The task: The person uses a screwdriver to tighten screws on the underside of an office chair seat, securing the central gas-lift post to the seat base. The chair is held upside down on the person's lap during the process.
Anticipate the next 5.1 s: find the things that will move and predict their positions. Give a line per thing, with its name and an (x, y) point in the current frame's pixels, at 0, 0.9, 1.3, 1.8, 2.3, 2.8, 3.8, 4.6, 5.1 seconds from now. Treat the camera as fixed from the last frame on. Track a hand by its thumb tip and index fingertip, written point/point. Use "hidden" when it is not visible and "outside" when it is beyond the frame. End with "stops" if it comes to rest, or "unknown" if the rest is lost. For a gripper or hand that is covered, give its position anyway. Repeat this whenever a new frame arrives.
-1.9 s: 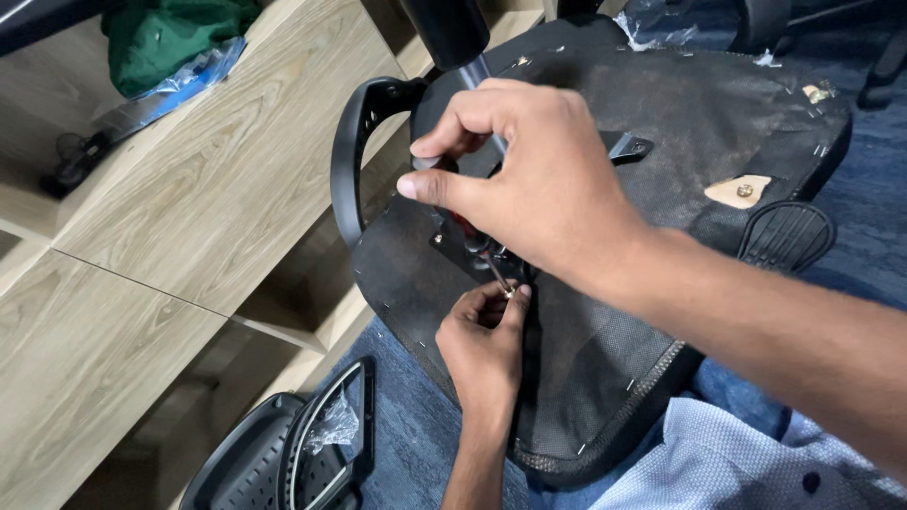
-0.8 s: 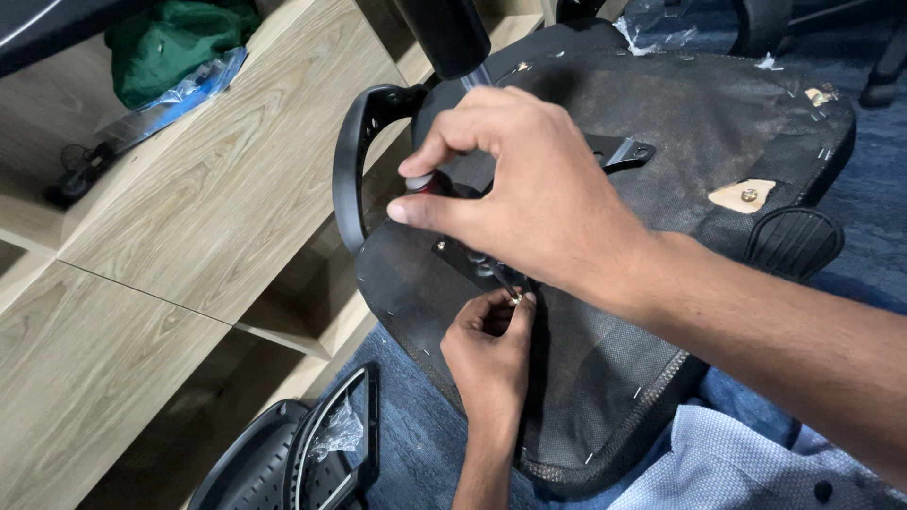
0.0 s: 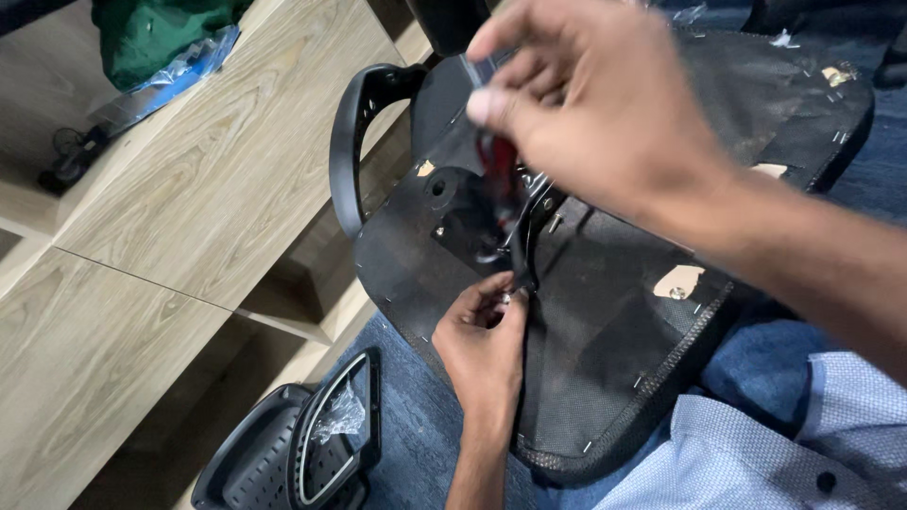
red and black screwdriver: (499, 170) (645, 103) (698, 78) (692, 59) (671, 47) (648, 34) (637, 39) (638, 42) (633, 50)
left hand: (520, 290)/(510, 275) (609, 146)/(576, 122) (640, 125)/(630, 117) (649, 139)/(634, 119) (648, 141)/(623, 99) (645, 140)/(633, 117) (648, 133)/(638, 123) (648, 137)/(635, 129) (647, 138)/(633, 131)

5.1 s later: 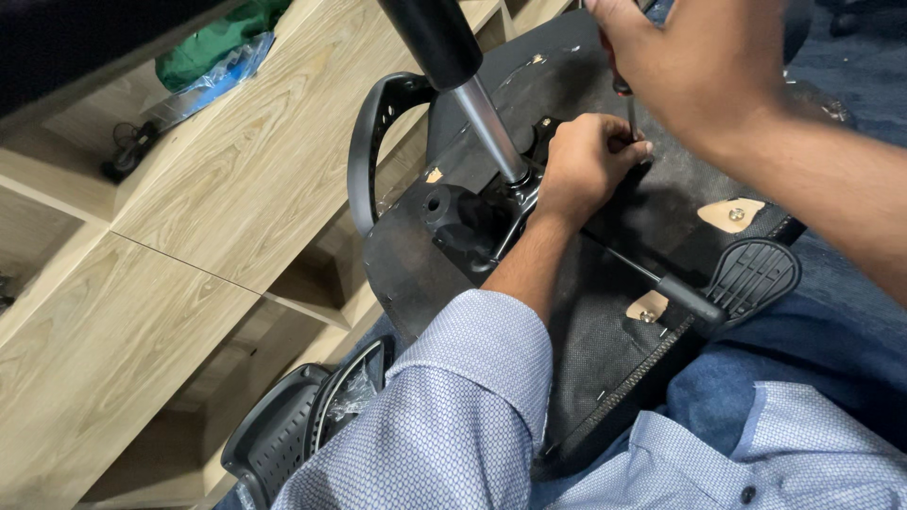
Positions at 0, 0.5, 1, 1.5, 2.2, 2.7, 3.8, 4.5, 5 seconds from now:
right hand: outside/(618, 24) outside/(625, 34) outside/(615, 25) outside/(641, 27) (606, 12)/(636, 19) (589, 32)/(616, 9) (599, 25)/(617, 16) (603, 30)/(630, 10) (601, 39)/(627, 24)

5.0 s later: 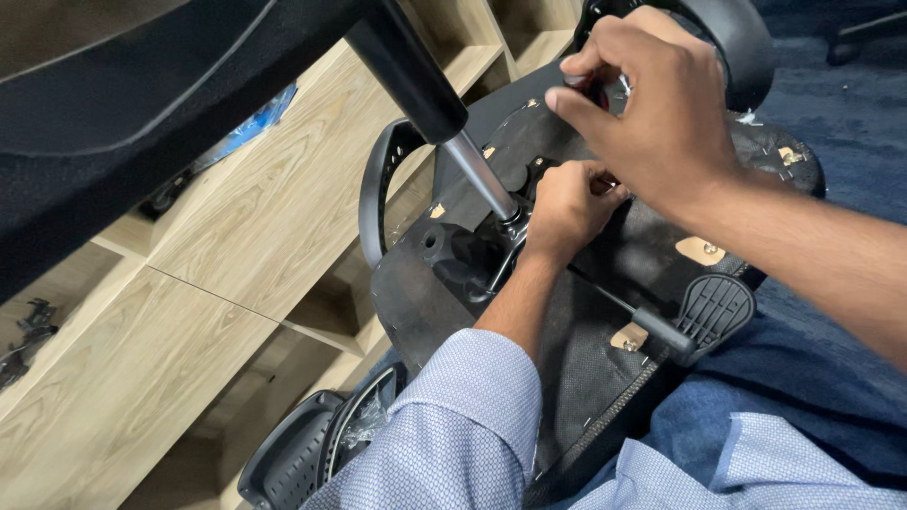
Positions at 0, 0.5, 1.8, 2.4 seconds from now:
right hand: (567, 96)/(589, 84) (581, 75)/(597, 62) (586, 92)/(609, 76) (580, 119)/(606, 112)

